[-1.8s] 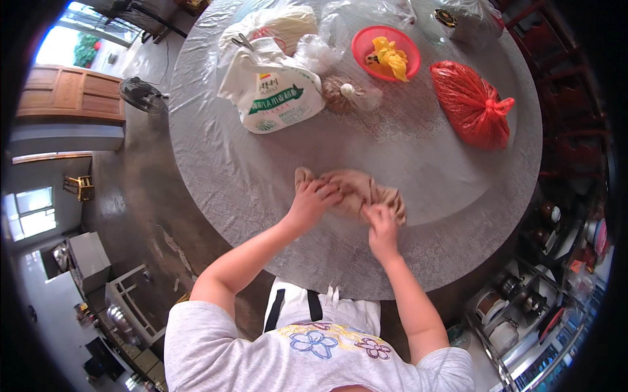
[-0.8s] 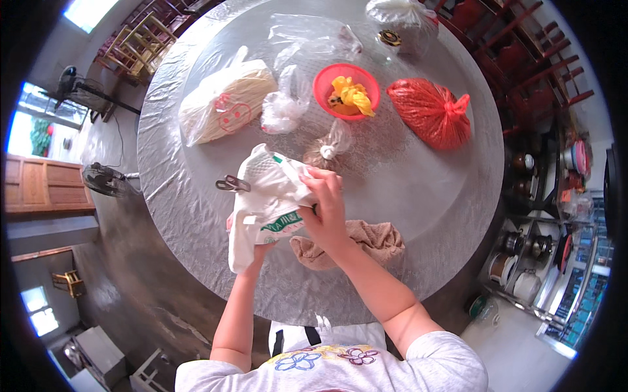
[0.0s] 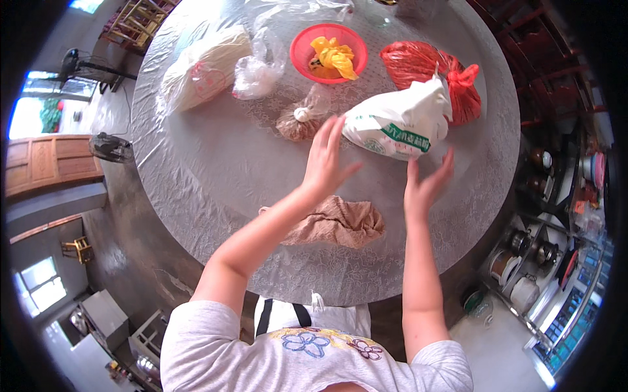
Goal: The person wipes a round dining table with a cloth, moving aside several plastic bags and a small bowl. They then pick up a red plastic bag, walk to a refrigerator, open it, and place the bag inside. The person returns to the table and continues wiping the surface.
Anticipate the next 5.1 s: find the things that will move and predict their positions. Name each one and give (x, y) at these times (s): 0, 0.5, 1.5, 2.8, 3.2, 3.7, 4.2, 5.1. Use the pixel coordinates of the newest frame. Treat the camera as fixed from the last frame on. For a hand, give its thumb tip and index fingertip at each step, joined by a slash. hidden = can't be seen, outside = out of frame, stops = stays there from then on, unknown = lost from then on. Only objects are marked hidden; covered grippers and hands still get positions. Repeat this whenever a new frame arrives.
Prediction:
brown cloth: (336, 222) (299, 198) (270, 195) (267, 164) (267, 164) (267, 164) (267, 164) (297, 62)
small clear bag with white contents: (257, 73) (257, 73) (258, 125) (359, 39) (357, 34) (368, 34) stops
small knotted bag with brown contents: (300, 120) (300, 120) (300, 120) (300, 120) (300, 120) (281, 43) (340, 26) (345, 25)
left hand: (357, 165)/(344, 118) (284, 207)/(303, 193) (263, 190)/(278, 184) (331, 54)/(338, 30) (268, 141)/(268, 111) (302, 83)/(296, 46) (346, 47)/(355, 30) (287, 74)/(298, 55)
right hand: (409, 160)/(447, 149) (325, 218)/(317, 198) (268, 157)/(285, 120) (343, 56)/(358, 34) (344, 63)/(360, 31) (316, 58)/(312, 41) (353, 39)/(360, 26) (324, 89)/(320, 65)

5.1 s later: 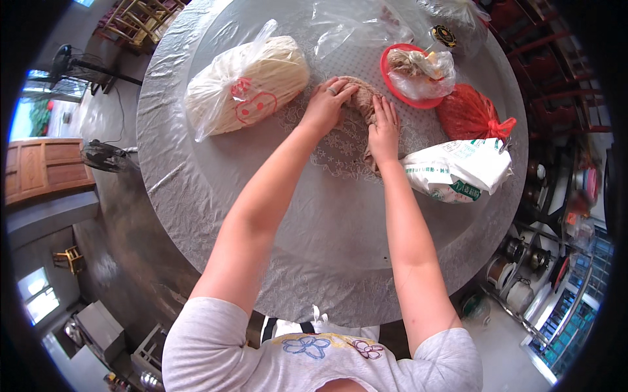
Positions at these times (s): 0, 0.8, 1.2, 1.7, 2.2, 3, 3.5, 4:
brown cloth: (361, 100) (253, 183) (259, 306) (338, 304) (345, 248) (222, 236) (226, 275) (188, 241)
left hand: (338, 105)/(354, 87) (247, 189)/(251, 172) (247, 299)/(256, 291) (320, 300)/(330, 294) (324, 236)/(340, 227) (222, 227)/(230, 218) (219, 252)/(231, 248) (191, 229)/(201, 230)
right hand: (373, 125)/(372, 100) (288, 203)/(270, 185) (284, 304)/(275, 302) (357, 309)/(347, 304) (368, 252)/(364, 237) (253, 252)/(244, 235) (260, 280)/(253, 266) (217, 255)/(217, 240)

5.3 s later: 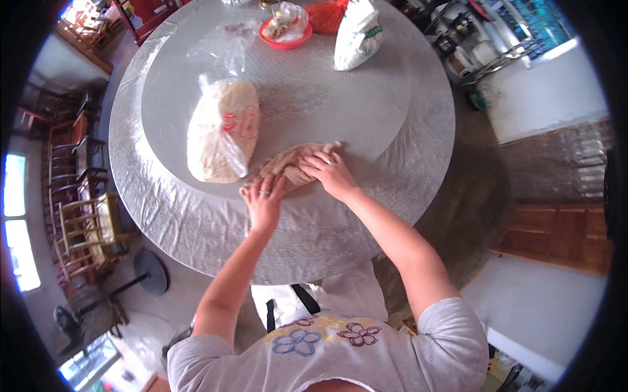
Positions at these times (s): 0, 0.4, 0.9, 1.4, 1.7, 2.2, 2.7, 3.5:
brown cloth: (290, 165) (364, 98) (390, 172) (401, 176) (426, 124) (430, 100) (390, 25) (427, 19)
left hand: (279, 195)/(285, 179) (353, 117)/(359, 105) (381, 198)/(386, 180) (402, 206)/(402, 189) (430, 148)/(428, 132) (437, 118)/(435, 109) (398, 37)/(394, 27) (428, 23)/(425, 19)
right hand: (316, 175)/(305, 169) (385, 99)/(373, 94) (410, 174)/(399, 171) (417, 173)/(407, 175) (432, 114)/(424, 116) (435, 95)/(430, 97) (392, 21)/(386, 21) (429, 17)/(427, 18)

